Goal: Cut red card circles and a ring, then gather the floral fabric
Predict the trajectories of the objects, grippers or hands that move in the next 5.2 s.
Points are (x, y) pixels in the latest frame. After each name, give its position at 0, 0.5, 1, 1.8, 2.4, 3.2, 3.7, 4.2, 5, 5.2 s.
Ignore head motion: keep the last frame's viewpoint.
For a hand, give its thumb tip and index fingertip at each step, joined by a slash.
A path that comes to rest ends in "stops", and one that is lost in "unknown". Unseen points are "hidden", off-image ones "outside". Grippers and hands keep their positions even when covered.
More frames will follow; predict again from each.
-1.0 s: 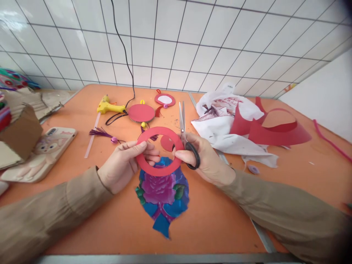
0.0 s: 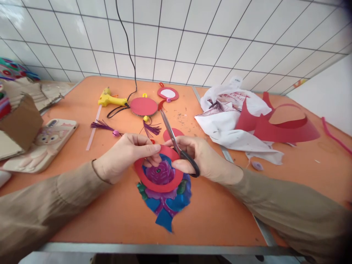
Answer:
red card ring: (159, 168) (159, 167) (156, 153) (152, 162) (152, 169) (149, 173) (155, 175) (155, 169) (160, 162) (154, 162)
black-handled scissors: (175, 144) (179, 141) (204, 161) (196, 161) (196, 161) (195, 165) (202, 164) (194, 132) (186, 135) (192, 131)
left hand: (164, 145)/(161, 157) (161, 143)/(161, 155) (149, 132)/(153, 137) (155, 139)/(151, 147) (156, 141)/(151, 154) (157, 147)/(148, 158) (159, 147)/(152, 154) (159, 146)/(152, 154) (161, 145)/(161, 155) (158, 143)/(156, 153)
right hand: (170, 165)/(164, 149) (172, 158)/(168, 144) (222, 185)/(192, 172) (207, 186)/(191, 175) (208, 180)/(191, 173) (211, 188)/(194, 178) (218, 191)/(197, 181) (185, 154)/(180, 139) (172, 155)/(172, 141) (182, 144)/(181, 134)

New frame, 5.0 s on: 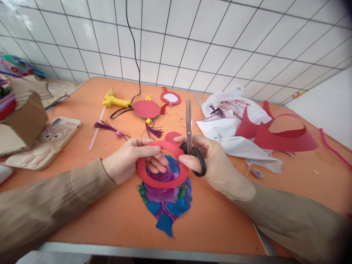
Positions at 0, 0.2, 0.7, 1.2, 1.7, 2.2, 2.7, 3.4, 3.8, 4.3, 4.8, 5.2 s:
red card ring: (163, 164) (156, 164) (155, 157) (155, 157) (154, 160) (154, 160) (154, 160) (154, 161) (154, 162) (155, 160) (163, 170) (163, 158)
black-handled scissors: (190, 139) (195, 135) (199, 163) (195, 160) (194, 160) (195, 159) (194, 159) (194, 159) (194, 159) (198, 165) (186, 142) (192, 133)
left hand: (164, 147)/(164, 158) (161, 146)/(159, 155) (154, 138)/(152, 147) (153, 139)/(150, 150) (153, 138)/(150, 150) (151, 137)/(148, 149) (151, 137)/(149, 151) (151, 138)/(149, 151) (152, 138)/(149, 152) (152, 139)/(150, 152) (162, 149)/(159, 162) (158, 143)/(157, 154)
right hand: (175, 158)/(175, 144) (185, 148)/(184, 137) (213, 187)/(190, 179) (210, 177)/(188, 174) (206, 176)/(188, 173) (205, 176)/(188, 173) (207, 174)/(187, 172) (208, 176)/(189, 175) (208, 178)/(190, 174) (214, 186)/(193, 178) (177, 163)/(173, 146) (180, 148)/(177, 139)

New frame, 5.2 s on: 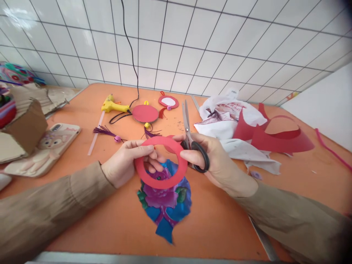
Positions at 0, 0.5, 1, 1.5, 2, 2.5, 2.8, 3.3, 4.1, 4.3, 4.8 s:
red card ring: (161, 162) (163, 166) (159, 171) (153, 178) (153, 168) (153, 172) (157, 165) (159, 173) (157, 173) stops
black-handled scissors: (189, 137) (188, 140) (184, 147) (196, 140) (199, 172) (193, 168) (191, 166) (193, 169) stops
left hand: (156, 148)/(156, 159) (155, 144)/(161, 154) (157, 145)/(152, 161) (160, 147)/(150, 161) (150, 139)/(147, 144) (152, 140)/(157, 146) (152, 143)/(153, 146) (154, 148)/(163, 144) (154, 149)/(160, 147) stops
right hand: (178, 152)/(175, 143) (176, 155)/(173, 145) (173, 161)/(171, 151) (191, 159)/(180, 147) (220, 186)/(191, 188) (211, 176)/(188, 183) (207, 177)/(187, 184) (205, 181)/(189, 185) (202, 184)/(187, 183) stops

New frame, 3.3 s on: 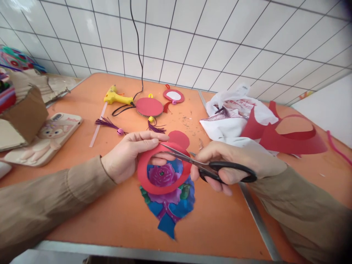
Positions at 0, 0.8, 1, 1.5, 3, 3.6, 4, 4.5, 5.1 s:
red card ring: (164, 168) (162, 168) (162, 167) (160, 169) (162, 168) (161, 167) (161, 168) (161, 168) (163, 159)
left hand: (159, 143)/(169, 138) (158, 143)/(166, 141) (159, 143)/(166, 142) (159, 144)/(165, 142) (160, 144)/(165, 144) (161, 144)/(167, 144) (161, 145)/(168, 145) (161, 146)/(168, 147) (162, 140)/(168, 148)

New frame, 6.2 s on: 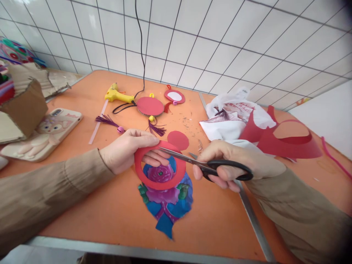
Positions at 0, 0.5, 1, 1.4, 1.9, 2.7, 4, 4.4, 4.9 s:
red card ring: (161, 165) (160, 167) (158, 166) (162, 166) (162, 170) (161, 173) (158, 172) stops
black-handled scissors: (200, 164) (200, 165) (200, 167) (199, 166) (198, 166) (198, 168) (198, 169) stops
left hand: (161, 141)/(168, 151) (162, 142)/(168, 152) (162, 144)/(168, 155) (163, 142)/(172, 153) (162, 143)/(172, 154) (162, 147)/(172, 159) (162, 149)/(172, 160) stops
right hand: (213, 177)/(198, 180) (214, 179)/(198, 181) (219, 178)/(196, 184) (219, 177)/(195, 184) (220, 176)/(194, 184) (214, 185)/(194, 185) (212, 189)/(196, 186) stops

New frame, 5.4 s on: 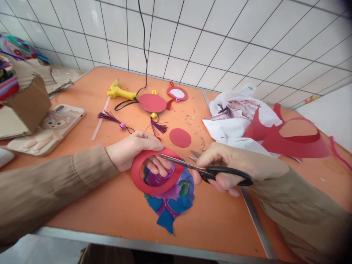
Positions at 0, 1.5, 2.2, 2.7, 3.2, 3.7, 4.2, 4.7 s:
red card ring: (158, 171) (156, 172) (158, 173) (158, 172) (157, 172) (156, 172) (158, 163) (171, 154)
black-handled scissors: (200, 169) (199, 171) (199, 170) (199, 170) (199, 170) (199, 171) (212, 169) (200, 128)
left hand: (165, 148)/(173, 161) (164, 149)/(171, 165) (167, 148)/(172, 164) (167, 149)/(172, 163) (166, 149)/(172, 163) (165, 149)/(171, 165) (161, 138)/(166, 153) (169, 130)/(173, 146)
right hand: (211, 189)/(198, 186) (211, 193)/(199, 189) (214, 188)/(198, 187) (211, 193)/(198, 186) (211, 192)/(198, 187) (212, 191)/(197, 188) (235, 201)/(201, 184) (189, 148)/(183, 128)

